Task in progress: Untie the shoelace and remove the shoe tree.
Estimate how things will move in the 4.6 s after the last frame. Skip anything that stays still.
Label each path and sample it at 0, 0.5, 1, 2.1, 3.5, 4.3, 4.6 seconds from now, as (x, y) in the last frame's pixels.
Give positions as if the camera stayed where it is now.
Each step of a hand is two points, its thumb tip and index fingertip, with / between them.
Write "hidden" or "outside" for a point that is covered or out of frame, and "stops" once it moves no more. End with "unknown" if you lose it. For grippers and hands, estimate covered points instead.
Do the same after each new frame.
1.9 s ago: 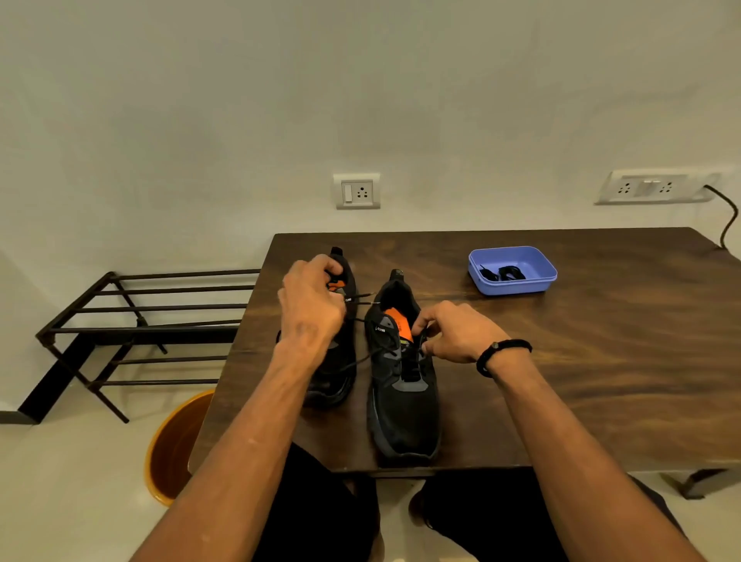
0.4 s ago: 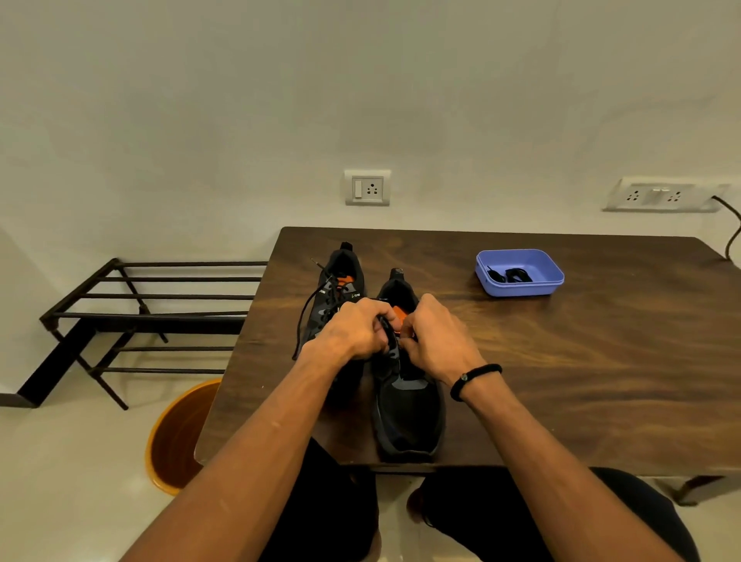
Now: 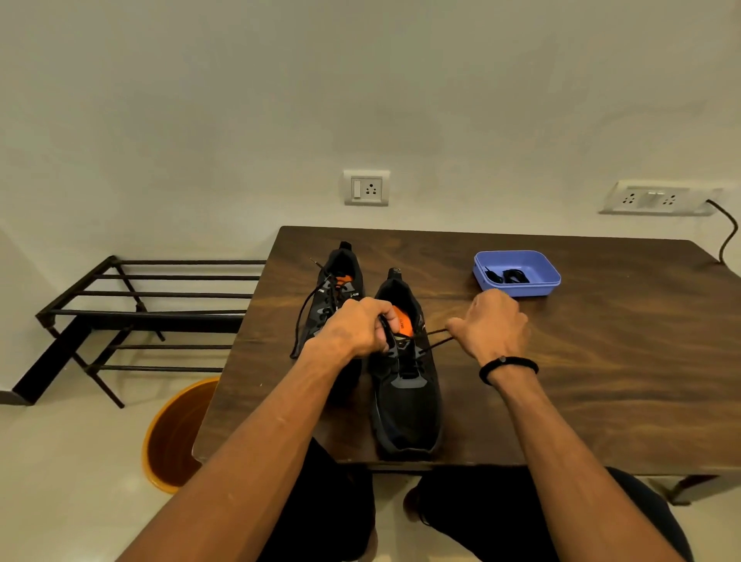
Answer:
black shoelace: (433, 337) (396, 344) (442, 343) (433, 341) (431, 340) (407, 353) (414, 353)
left hand: (377, 344)/(394, 333) (379, 341)/(392, 334) (373, 337)/(390, 333) (375, 342)/(392, 332) (386, 349)/(392, 337) (405, 341)/(401, 338) (401, 343)/(393, 339)
right hand: (459, 326)/(471, 329) (401, 342)/(409, 344) (480, 324)/(483, 328) (424, 318)/(424, 320) (441, 297)/(435, 298) (412, 342)/(391, 315) (434, 343)/(409, 323)

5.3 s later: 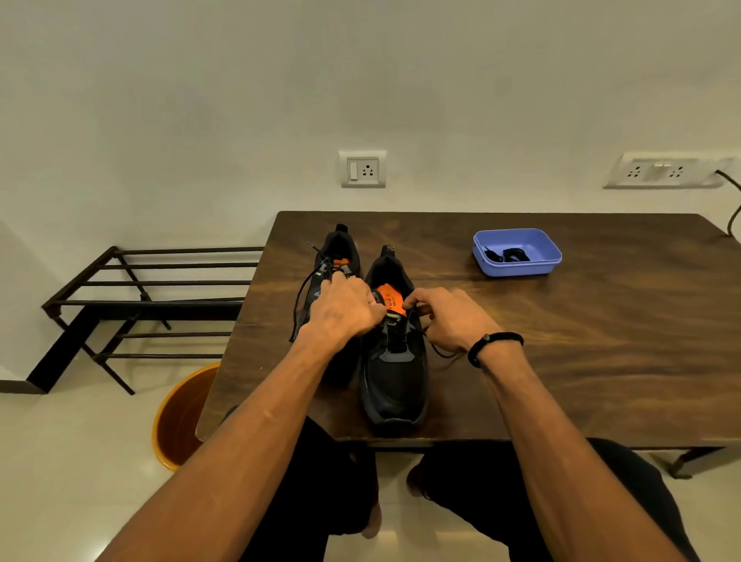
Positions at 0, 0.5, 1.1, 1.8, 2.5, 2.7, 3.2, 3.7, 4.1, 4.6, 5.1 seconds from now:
black shoelace: (405, 329) (403, 329) (410, 330) (399, 330) (382, 323) (388, 326) (387, 320) (366, 320) (387, 323) (400, 326) (383, 331)
left hand: (385, 304)/(369, 314) (389, 306)/(381, 303) (399, 322)/(396, 316) (399, 322)/(399, 313) (365, 286)/(361, 264) (389, 315)/(394, 307) (382, 318)/(384, 296) (337, 270)/(331, 259) (383, 313)/(388, 313) (379, 317)/(385, 318) (369, 325)/(386, 316)
right hand: (433, 329)/(403, 304) (431, 330)/(401, 305) (434, 328)/(402, 305) (431, 329)/(402, 304) (436, 329)/(402, 303) (435, 329)/(401, 303) (431, 330)/(401, 303) (407, 328)/(396, 309) (394, 324)/(397, 326) (423, 320)/(426, 328) (391, 332)/(389, 316)

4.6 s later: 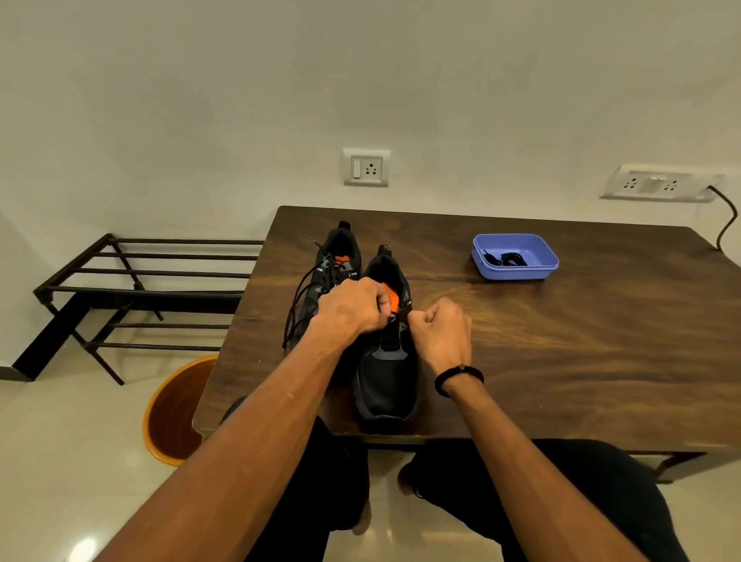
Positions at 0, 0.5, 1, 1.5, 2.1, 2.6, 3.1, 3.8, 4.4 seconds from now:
black shoelace: (401, 324) (383, 329) (382, 330) (411, 321) (387, 328) (432, 320) (399, 323) (391, 331) (433, 324)
left hand: (380, 315)/(386, 316) (370, 323)/(386, 314) (374, 307)/(384, 298) (370, 320)/(379, 310) (373, 325)/(387, 310) (363, 324)/(387, 312) (391, 315)/(387, 314) (374, 335)/(385, 312) (368, 334)/(384, 313)
right hand: (423, 320)/(426, 327) (391, 330)/(389, 315) (394, 324)/(387, 302) (435, 316)/(442, 313) (393, 322)/(396, 317) (452, 301)/(447, 287) (403, 323)/(403, 326) (395, 338)/(390, 321) (459, 303)/(464, 306)

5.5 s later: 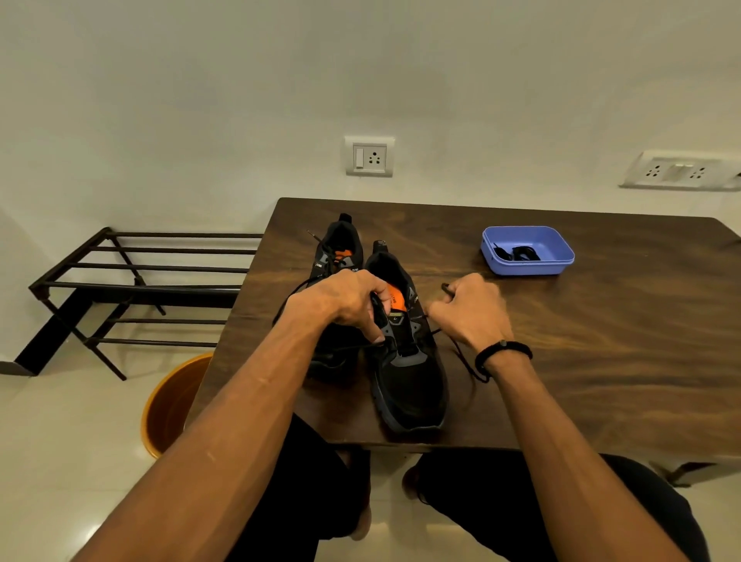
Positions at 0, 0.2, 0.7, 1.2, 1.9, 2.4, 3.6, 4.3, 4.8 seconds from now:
black shoelace: (442, 330) (452, 338) (413, 338) (410, 330) (400, 324) (405, 332) (394, 329) (399, 332) (379, 326)
left hand: (379, 340)/(385, 314) (387, 334)/(390, 311) (410, 339)/(400, 341) (411, 315)/(404, 329) (397, 317)/(395, 321) (403, 332)/(409, 318) (391, 283)/(387, 281) (412, 327)/(401, 311) (354, 277)/(346, 275)
right hand: (438, 309)/(449, 317) (469, 293)/(475, 294) (402, 305)/(431, 316) (438, 302)/(453, 310) (412, 306)/(429, 311) (424, 304)/(439, 304) (422, 306)/(436, 306) stops

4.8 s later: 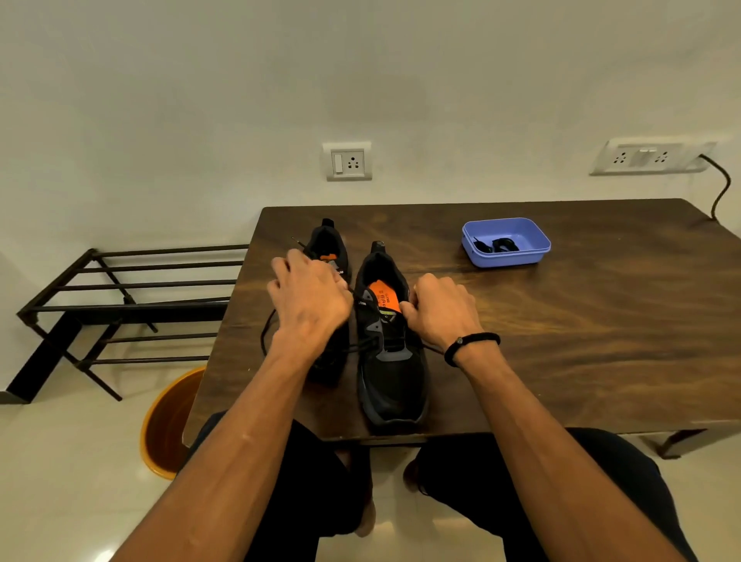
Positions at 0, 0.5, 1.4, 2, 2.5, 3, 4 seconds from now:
black shoelace: (366, 324) (342, 322) (379, 337) (400, 339) (384, 337) (424, 327) (415, 326)
left hand: (338, 280)/(331, 279) (274, 252)/(269, 254) (368, 335)/(389, 316) (372, 343)/(380, 335) (378, 334)/(381, 330) (376, 344)/(384, 332) (372, 343)/(382, 334)
right hand: (401, 303)/(416, 303) (401, 303)/(416, 304) (390, 337)/(391, 339) (424, 338)/(432, 341) (383, 334)/(393, 334) (454, 312)/(452, 312) (419, 309)/(421, 301)

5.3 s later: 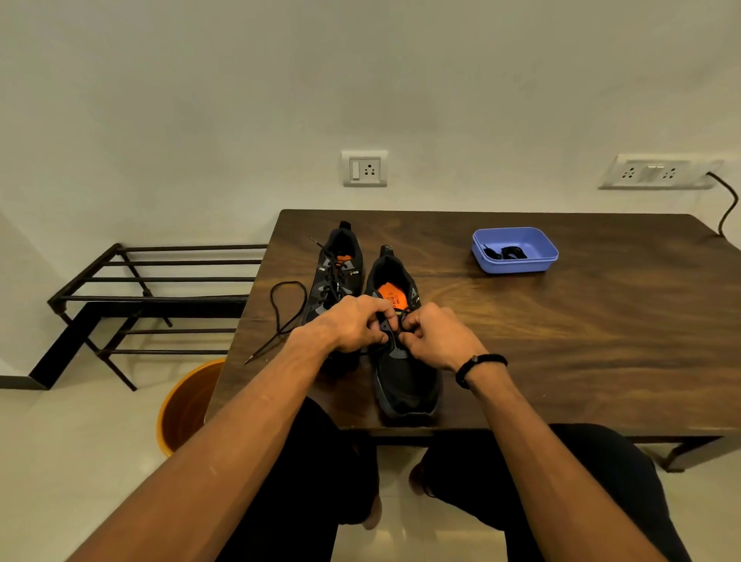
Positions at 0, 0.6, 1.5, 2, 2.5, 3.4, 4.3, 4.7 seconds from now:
black shoelace: (399, 333) (440, 326) (430, 320) (428, 330) (434, 341) (407, 340) (404, 340) (403, 329)
left hand: (384, 338)/(394, 329) (381, 338)/(397, 328) (384, 337)/(389, 330) (380, 339)/(389, 330) (398, 332)/(392, 333) (403, 333)/(393, 332) (411, 337)/(402, 334) (409, 330)/(407, 308)
right hand: (401, 338)/(407, 346) (451, 307)/(463, 318) (431, 296)/(434, 298) (418, 320)/(444, 317) (440, 315)/(477, 284) (421, 321)/(437, 338) (426, 324)/(436, 333) (423, 312)/(437, 310)

